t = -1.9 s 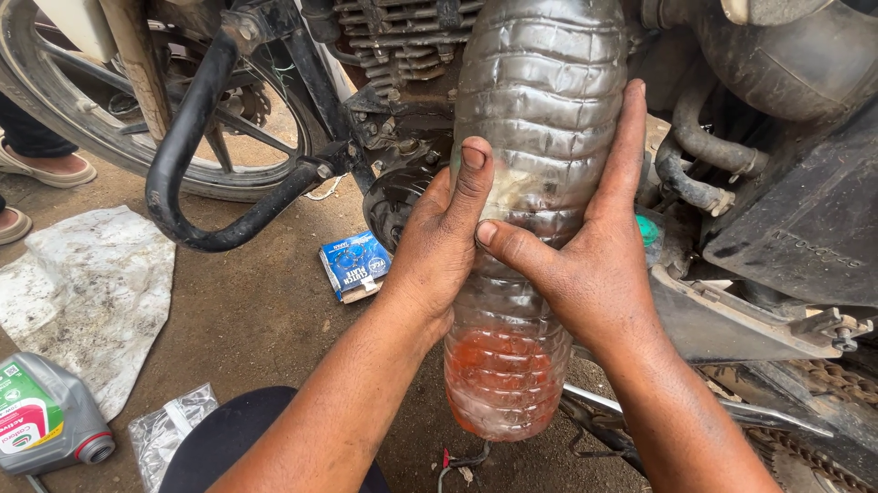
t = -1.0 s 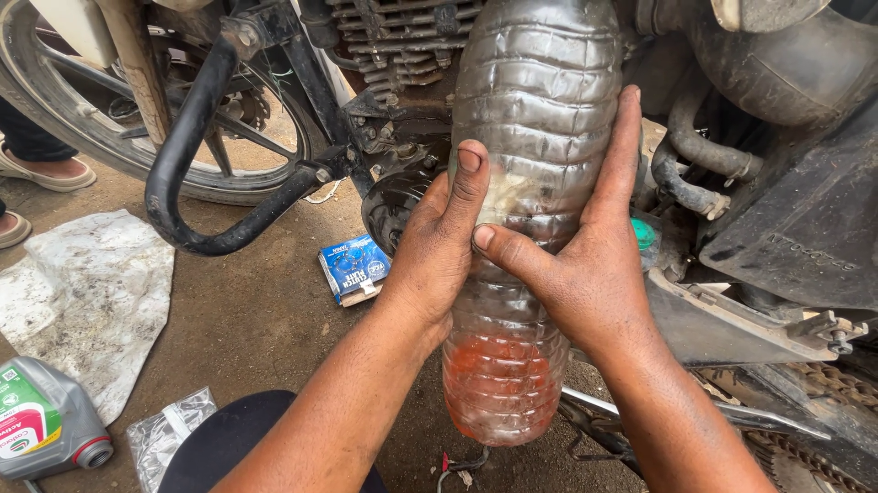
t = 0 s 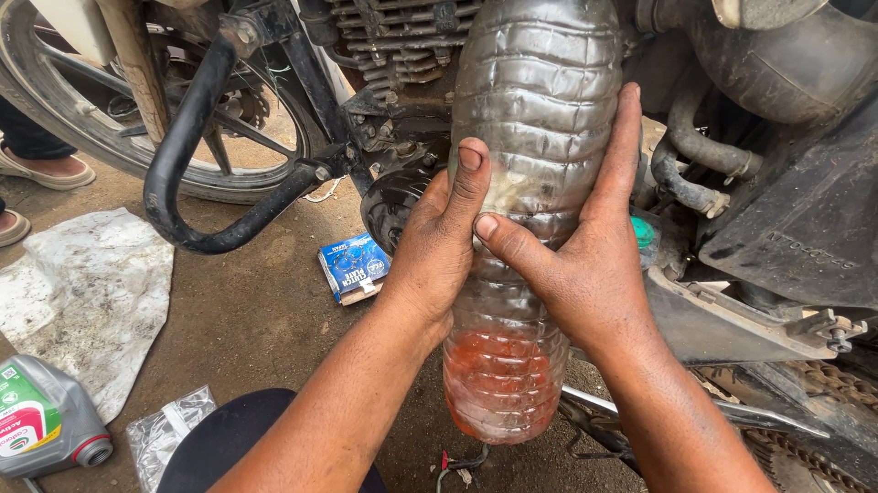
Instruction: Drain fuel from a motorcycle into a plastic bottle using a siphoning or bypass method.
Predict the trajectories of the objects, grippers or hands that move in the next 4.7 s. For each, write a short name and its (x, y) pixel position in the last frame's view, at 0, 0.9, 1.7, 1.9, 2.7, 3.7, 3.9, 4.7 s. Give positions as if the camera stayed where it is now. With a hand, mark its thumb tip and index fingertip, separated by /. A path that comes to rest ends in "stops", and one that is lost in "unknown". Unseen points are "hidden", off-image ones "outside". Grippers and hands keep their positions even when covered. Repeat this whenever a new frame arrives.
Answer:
large clear ribbed plastic bottle: (519, 208) (526, 198) (531, 187) (524, 178) (518, 182) (514, 169) stops
left hand: (463, 152)/(506, 167) (468, 140)/(504, 157) (493, 188)/(483, 169) (552, 251)/(506, 168) (526, 234)/(498, 173) (523, 227)/(513, 164) (519, 223)/(505, 168) (514, 208)/(496, 168)
right hand: (483, 227)/(640, 87) (495, 217)/(642, 80) (516, 184)/(649, 52) (514, 186)/(634, 68) (530, 203)/(594, 119) (526, 235)/(603, 148) (526, 231)/(607, 145) (533, 215)/(604, 135)

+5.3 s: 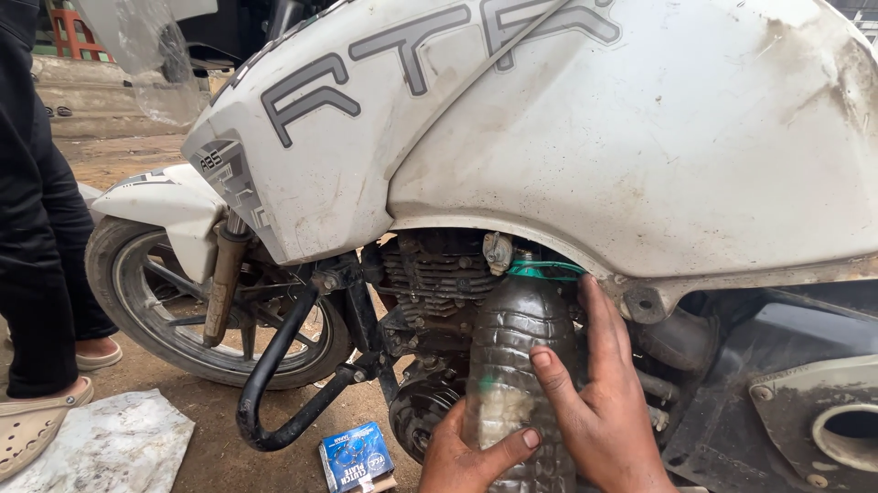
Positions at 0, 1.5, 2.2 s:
large clear ribbed plastic bottle: (521, 397) (506, 423) (515, 434)
left hand: (532, 435)/(516, 394) (526, 434)/(504, 407) (530, 432)/(513, 403)
right hand: (544, 345)/(594, 279) (489, 310)/(561, 253) (479, 314)/(558, 269)

